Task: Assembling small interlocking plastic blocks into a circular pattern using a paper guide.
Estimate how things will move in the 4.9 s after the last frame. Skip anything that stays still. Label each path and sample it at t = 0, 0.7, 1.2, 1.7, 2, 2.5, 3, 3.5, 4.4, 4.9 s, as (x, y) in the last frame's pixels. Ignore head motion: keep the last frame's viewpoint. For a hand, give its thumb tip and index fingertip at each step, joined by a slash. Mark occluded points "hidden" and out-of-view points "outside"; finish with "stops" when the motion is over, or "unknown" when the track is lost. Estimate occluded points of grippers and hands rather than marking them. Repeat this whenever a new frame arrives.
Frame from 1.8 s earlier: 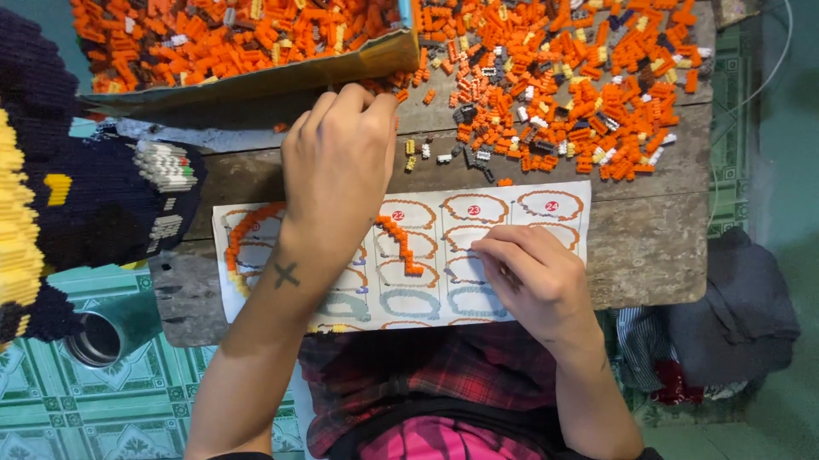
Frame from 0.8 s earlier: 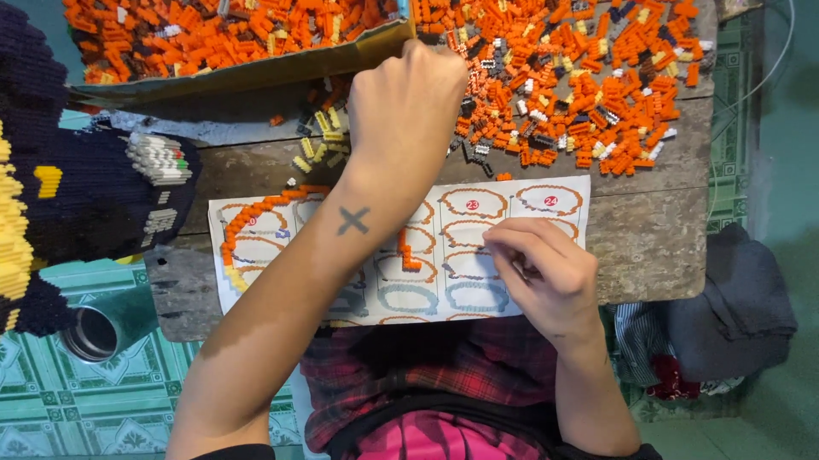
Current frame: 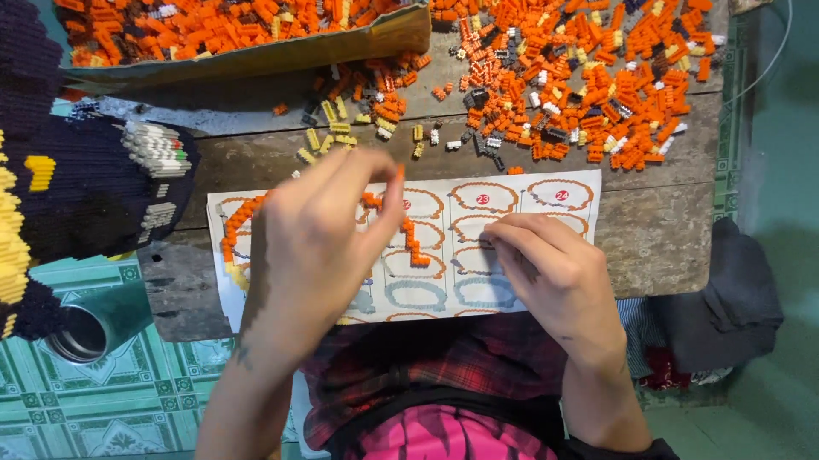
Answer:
curved orange and yellow block chain: (260, 202) (260, 202) (260, 202) (260, 202) (260, 202) (260, 202) (260, 202) (260, 202) (315, 179) (314, 180)
small orange block: (399, 172) (441, 316) (445, 317) (448, 319) (448, 323) (446, 329) (437, 327) (433, 277) (426, 275) (423, 272)
left hand: (394, 179)/(391, 179) (435, 322)/(438, 316) (440, 320)/(437, 314) (441, 324)/(441, 318) (440, 330)/(438, 322) (438, 333)/(439, 326) (433, 329)/(430, 325) (398, 276)/(400, 273) (413, 253)/(413, 249) (411, 253)/(412, 248)
right hand: (500, 240)/(491, 232) (449, 324)/(450, 313) (452, 326)/(457, 316) (451, 326)/(459, 319) (452, 332)/(459, 322) (448, 336)/(451, 322) (441, 337)/(444, 324) (437, 287)/(439, 280) (431, 281)/(432, 274) (431, 276)/(430, 268)

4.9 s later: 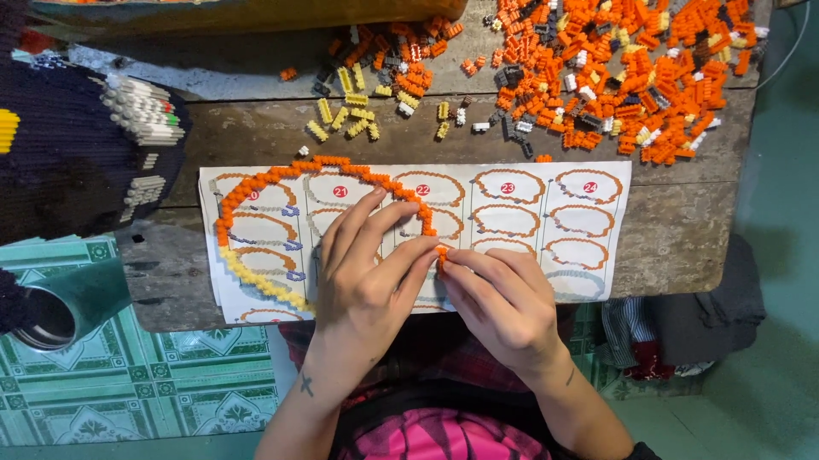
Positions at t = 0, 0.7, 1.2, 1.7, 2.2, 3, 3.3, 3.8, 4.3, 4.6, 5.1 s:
curved orange and yellow block chain: (331, 161) (330, 161) (331, 164) (330, 162) (329, 162) (329, 163) (330, 163) (329, 162) (330, 162) (325, 163) (299, 217)
left hand: (428, 245)/(430, 240) (429, 245)/(431, 240) (427, 246)/(429, 242) (427, 248)/(428, 241) (428, 248)/(428, 242) (424, 249)/(428, 241) (426, 249)/(421, 231) (402, 247)/(399, 191) (401, 239)/(424, 205) (401, 251)/(415, 238) (427, 253)/(414, 235)
right hand: (449, 270)/(449, 262) (447, 268)/(447, 262) (450, 262)/(446, 261) (454, 269)/(444, 260) (455, 271)/(447, 262) (449, 275)/(448, 262) (447, 275)/(445, 262) (446, 279)/(445, 265) (472, 292)/(468, 287) (490, 288)/(487, 288) (481, 276)/(481, 268)

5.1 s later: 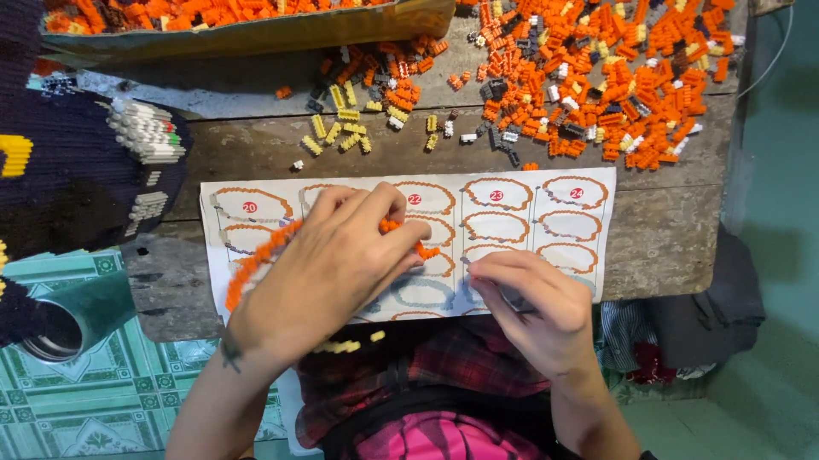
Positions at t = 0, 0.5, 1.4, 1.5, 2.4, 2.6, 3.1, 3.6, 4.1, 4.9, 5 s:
curved orange and yellow block chain: (297, 227) (320, 249) (355, 261) (356, 262) (362, 263) (384, 258) (377, 274) (351, 214) (338, 173) (311, 187) (308, 185)
small orange block: hidden (476, 270) (470, 263) (471, 262) (474, 256) (476, 251) (480, 266) (494, 263) (468, 251) hidden hidden
left hand: (421, 260)/(408, 243) (430, 260)/(413, 255) (460, 269)/(450, 267) (462, 270)/(455, 265) (459, 264)/(441, 271) (435, 271)/(429, 235) (330, 334)/(340, 299) (314, 236)/(326, 202) (322, 189)/(322, 155) (438, 78)/(456, 74) (449, 77)/(457, 75)
right hand: (474, 281)/(473, 273) (473, 279)/(478, 265) (473, 272)/(474, 258) (474, 273)/(475, 258) (475, 262)/(477, 246) (481, 261)/(482, 249) (488, 274)/(489, 263) (497, 271)/(499, 261) (461, 255)/(465, 242) (499, 249)/(488, 243) (497, 249)/(486, 246)

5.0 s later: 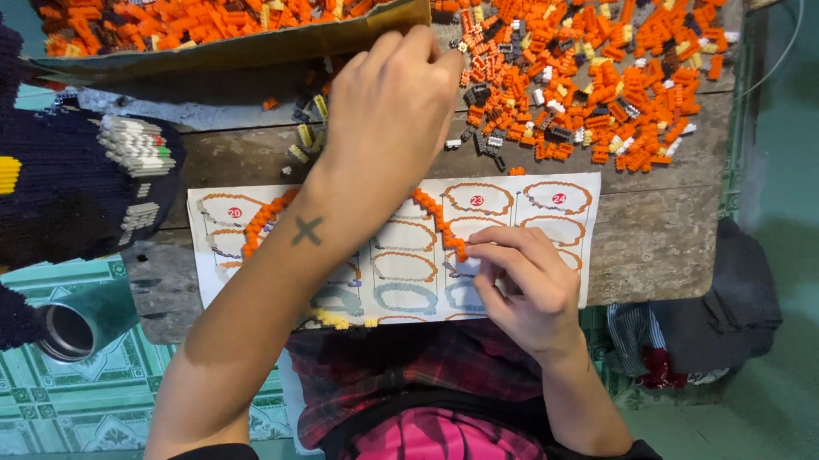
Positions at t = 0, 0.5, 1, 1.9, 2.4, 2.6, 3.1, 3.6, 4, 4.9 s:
curved orange and yellow block chain: (294, 193) (336, 175) (336, 176) (332, 175) (333, 176) (334, 176) (334, 174) (334, 174) (332, 176) (327, 180)
small orange block: hidden hidden (423, 297) (434, 271) stops
left hand: (431, 83)/(438, 81) (388, 246)/(384, 232) (425, 294)/(416, 290) (427, 281)/(429, 275) stops
right hand: (482, 254)/(470, 251) (455, 263)/(456, 257) (450, 268)/(455, 262) (445, 271)/(448, 269) (443, 276)/(445, 271) (440, 276)/(447, 275) (443, 277)/(445, 276) (445, 277)/(445, 277) (444, 277)/(444, 278) (446, 274)/(439, 282)

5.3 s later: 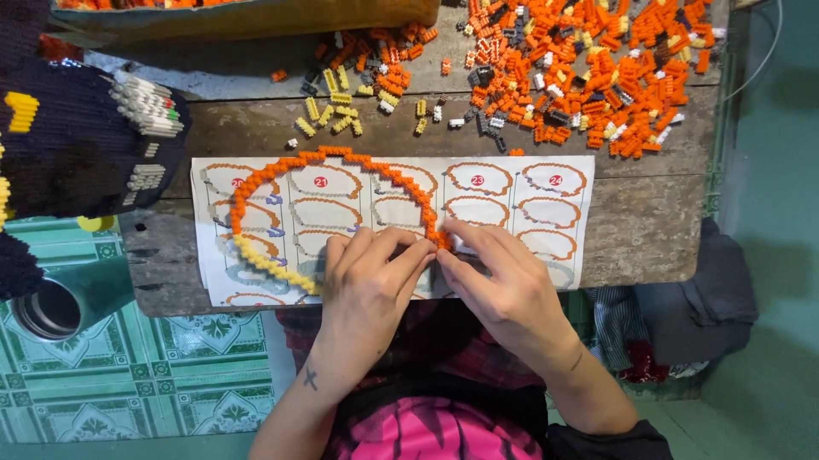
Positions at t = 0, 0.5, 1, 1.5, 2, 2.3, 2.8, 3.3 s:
curved orange and yellow block chain: (335, 151) (334, 151) (334, 153) (331, 153) (312, 153) (326, 152) (343, 196) (351, 182)
small orange block: (436, 249) hidden hidden hidden hidden hidden (495, 331) (476, 281)
left hand: (431, 251)/(433, 249) (423, 253)/(429, 245) (426, 258)/(430, 250) (422, 265)/(423, 262) (429, 267)/(435, 267) (435, 269)/(439, 269) (495, 336)/(487, 334) (477, 284)/(472, 279)
right hand: (446, 252)/(435, 250) (454, 261)/(451, 263) (443, 265)/(443, 251) (441, 261)/(433, 238) (445, 261)/(445, 234) (454, 264)/(456, 237) (487, 285)/(492, 259) (488, 283)/(493, 259)

